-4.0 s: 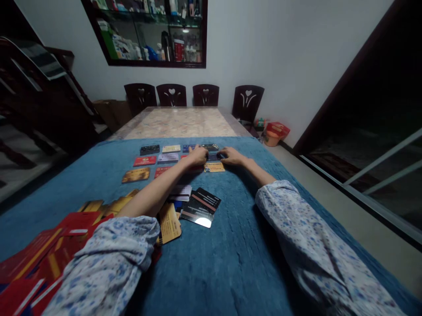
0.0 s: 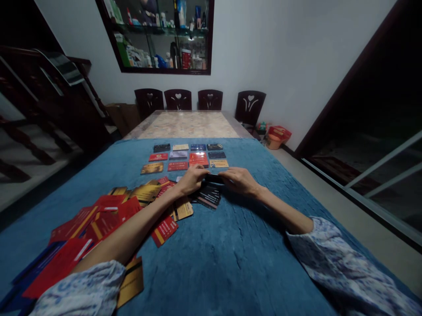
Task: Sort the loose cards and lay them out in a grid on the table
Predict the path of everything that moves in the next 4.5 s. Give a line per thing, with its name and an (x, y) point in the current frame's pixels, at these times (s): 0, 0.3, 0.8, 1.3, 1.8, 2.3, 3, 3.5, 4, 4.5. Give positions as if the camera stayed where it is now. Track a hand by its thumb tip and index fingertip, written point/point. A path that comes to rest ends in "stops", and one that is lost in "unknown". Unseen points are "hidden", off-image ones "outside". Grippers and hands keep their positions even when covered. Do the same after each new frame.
black card with white lettering: (213, 178) (213, 176) (213, 177) (213, 176) (213, 176) (214, 175) (212, 175) (199, 172) (187, 170) (178, 166)
left hand: (202, 178)/(211, 175) (203, 177)/(211, 174) (201, 179)/(210, 171) (201, 180)/(209, 171) (204, 183)/(209, 170) (205, 183)/(209, 170) (201, 183)/(205, 175) (187, 180)/(192, 173) (175, 176)/(180, 169) (167, 173)/(172, 166)
right hand: (222, 177)/(217, 178) (222, 176)/(217, 175) (223, 178)/(217, 172) (223, 182)/(217, 170) (220, 183)/(216, 168) (220, 183)/(216, 169) (218, 183)/(215, 172) (206, 179)/(202, 168) (194, 176)/(191, 166) (185, 172)/(183, 162)

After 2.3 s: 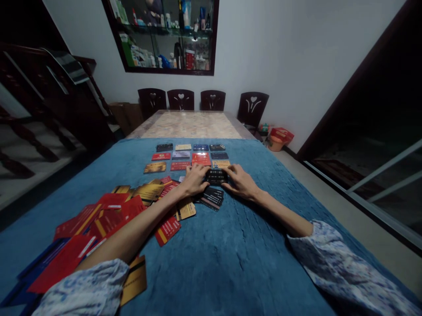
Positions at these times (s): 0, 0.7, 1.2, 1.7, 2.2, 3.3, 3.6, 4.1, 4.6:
black card with white lettering: (216, 176) (214, 176) (202, 172) (189, 169) (180, 165) (165, 153) (165, 150) stops
left hand: (207, 183)/(211, 170) (203, 183)/(208, 175) (190, 180)/(194, 173) (178, 175)/(183, 169) (170, 172)/(174, 166) (158, 160)/(162, 155) (165, 157)/(162, 152) (158, 153)/(161, 149) (158, 153)/(163, 148)
right hand: (223, 183)/(219, 169) (221, 183)/(217, 172) (208, 179)/(205, 168) (197, 176)/(194, 165) (188, 172)/(186, 162) (174, 159)/(173, 151) (174, 154)/(172, 147) (173, 150)/(171, 146) (174, 150)/(172, 147)

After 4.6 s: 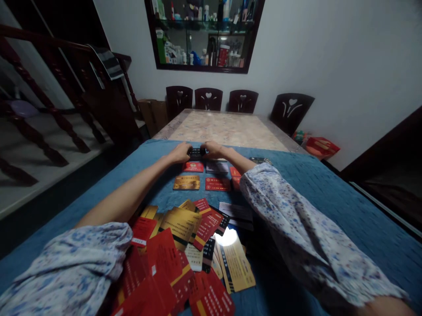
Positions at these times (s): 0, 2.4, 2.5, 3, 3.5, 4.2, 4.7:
left hand: (187, 158)/(192, 152) (190, 158)/(193, 156) (189, 158)/(193, 156) (187, 159)/(191, 156) (186, 159)/(189, 153) (187, 163)/(190, 161) (193, 175)/(198, 174)

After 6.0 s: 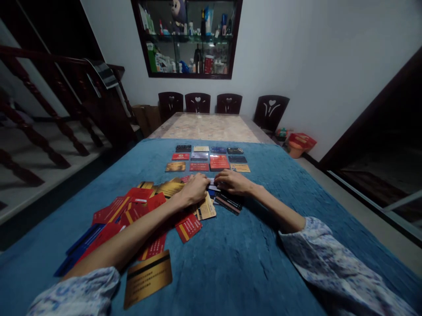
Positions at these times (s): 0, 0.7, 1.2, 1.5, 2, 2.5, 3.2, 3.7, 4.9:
pale lavender card: (213, 183) (217, 183) (217, 181) (215, 180) (213, 176) (214, 177) (214, 175) (212, 175) (202, 160)
left hand: (202, 188)/(209, 188) (210, 186)/(214, 188) (208, 186)/(214, 188) (205, 181)/(212, 185) (203, 178)/(214, 171) (203, 180)/(210, 172) (205, 182)/(210, 168) (204, 182)/(207, 172) (194, 166)/(197, 161)
right hand: (217, 187)/(213, 186) (225, 187)/(217, 185) (226, 183)/(221, 183) (225, 177)/(221, 179) (224, 176)/(216, 172) (224, 178)/(216, 171) (223, 180)/(214, 167) (222, 181)/(214, 172) (212, 166)/(210, 163)

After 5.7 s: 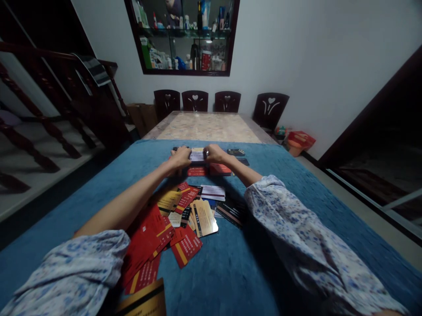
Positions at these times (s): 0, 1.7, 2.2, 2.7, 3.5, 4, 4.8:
right hand: (207, 161)/(205, 158) (207, 163)/(202, 160) (206, 164)/(203, 160) (204, 165)/(202, 160) (207, 162)/(204, 158) (206, 163)/(199, 156) (214, 180)/(207, 177)

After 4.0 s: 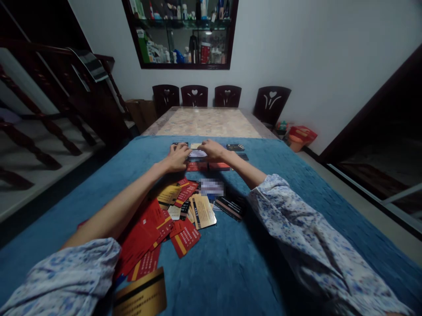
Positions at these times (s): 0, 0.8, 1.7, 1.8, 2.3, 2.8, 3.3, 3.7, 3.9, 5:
pale gold card with dark stripe: (204, 212) (204, 212) (204, 212) (204, 212) (205, 209) (203, 203) (206, 195) (209, 192) (209, 192) (210, 188)
left hand: (186, 163)/(194, 154) (196, 187)/(204, 180) (200, 203)/(207, 197) (200, 201)/(207, 196) (203, 196)/(205, 189) (202, 194)/(204, 189) (203, 194)/(206, 190) (204, 199)/(205, 196) (205, 199)/(206, 196) (204, 191)/(205, 193)
right hand: (205, 158)/(198, 151) (213, 174)/(206, 172) (212, 186)/(207, 184) (212, 187)/(207, 186) (202, 206)/(206, 195) (198, 211)/(202, 190) (210, 206)/(208, 189) (218, 199)/(212, 192) (220, 198)/(212, 190) (223, 191)/(220, 193)

